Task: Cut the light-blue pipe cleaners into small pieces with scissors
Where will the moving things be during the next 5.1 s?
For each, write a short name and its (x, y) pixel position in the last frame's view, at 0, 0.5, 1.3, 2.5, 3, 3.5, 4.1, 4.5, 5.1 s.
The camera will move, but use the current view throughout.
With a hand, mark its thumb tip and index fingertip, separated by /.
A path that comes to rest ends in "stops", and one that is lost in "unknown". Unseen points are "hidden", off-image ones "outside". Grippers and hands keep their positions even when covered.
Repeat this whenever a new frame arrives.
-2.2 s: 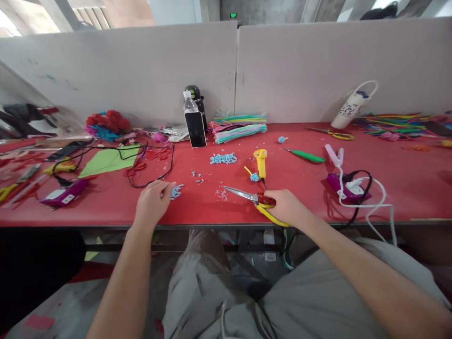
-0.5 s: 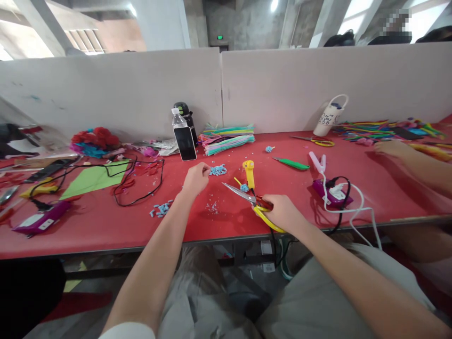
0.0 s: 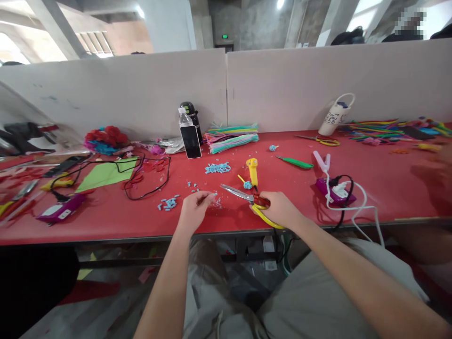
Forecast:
left hand: (214, 196)/(215, 199) (211, 195)/(211, 204) (213, 197)/(213, 208) stops

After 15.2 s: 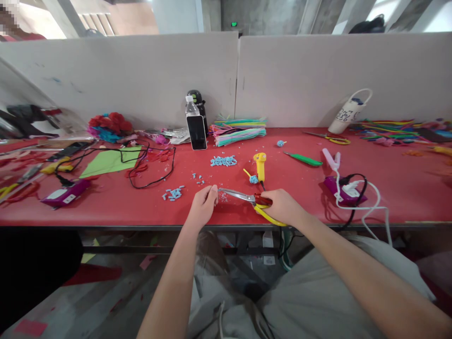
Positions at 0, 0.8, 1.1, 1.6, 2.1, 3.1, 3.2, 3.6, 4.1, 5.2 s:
scissors with red and yellow handles: (254, 200) (254, 199) (254, 199) (254, 199) (254, 199) (254, 199) (254, 200) (254, 200) (253, 198) (265, 188)
short light-blue pipe cleaner piece: (218, 188) (218, 188) (218, 188) (218, 188) (216, 188) (217, 187) (217, 187) (217, 188) (192, 188) hidden
left hand: (216, 187)/(216, 202) (216, 187)/(217, 201) (216, 187)/(217, 201) (216, 188)/(217, 201) (215, 187)/(214, 203) (215, 187)/(215, 203) (215, 187)/(215, 203) (215, 187)/(215, 203) (192, 191)/(190, 201) (211, 163)/(215, 162)
right hand: (258, 206)/(265, 208) (258, 206)/(263, 208) (259, 205)/(263, 207) (258, 206)/(263, 208) (258, 205)/(265, 208) (259, 205)/(264, 207) (258, 206)/(264, 207) (258, 206)/(264, 208) (259, 204)/(263, 206) (266, 193)/(273, 197)

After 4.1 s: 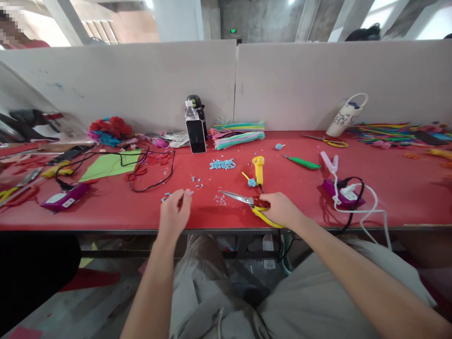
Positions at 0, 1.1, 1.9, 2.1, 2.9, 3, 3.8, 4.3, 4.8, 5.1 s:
scissors with red and yellow handles: (252, 202) (264, 191) (264, 194) (262, 195) (259, 199) (257, 200) (255, 203) stops
short light-blue pipe cleaner piece: hidden hidden (213, 158) (211, 157) (219, 187) (219, 187) (221, 191) stops
left hand: (191, 195)/(190, 205) (211, 167)/(215, 165) (212, 157)/(212, 158) (211, 154)/(211, 155) (216, 186)/(216, 192) (217, 188)/(218, 194) (218, 190)/(218, 200) stops
right hand: (258, 208)/(263, 210) (265, 197)/(273, 200) (265, 200)/(274, 203) (264, 201)/(272, 203) (257, 207)/(270, 208) (256, 208)/(269, 208) (255, 211)/(266, 211) stops

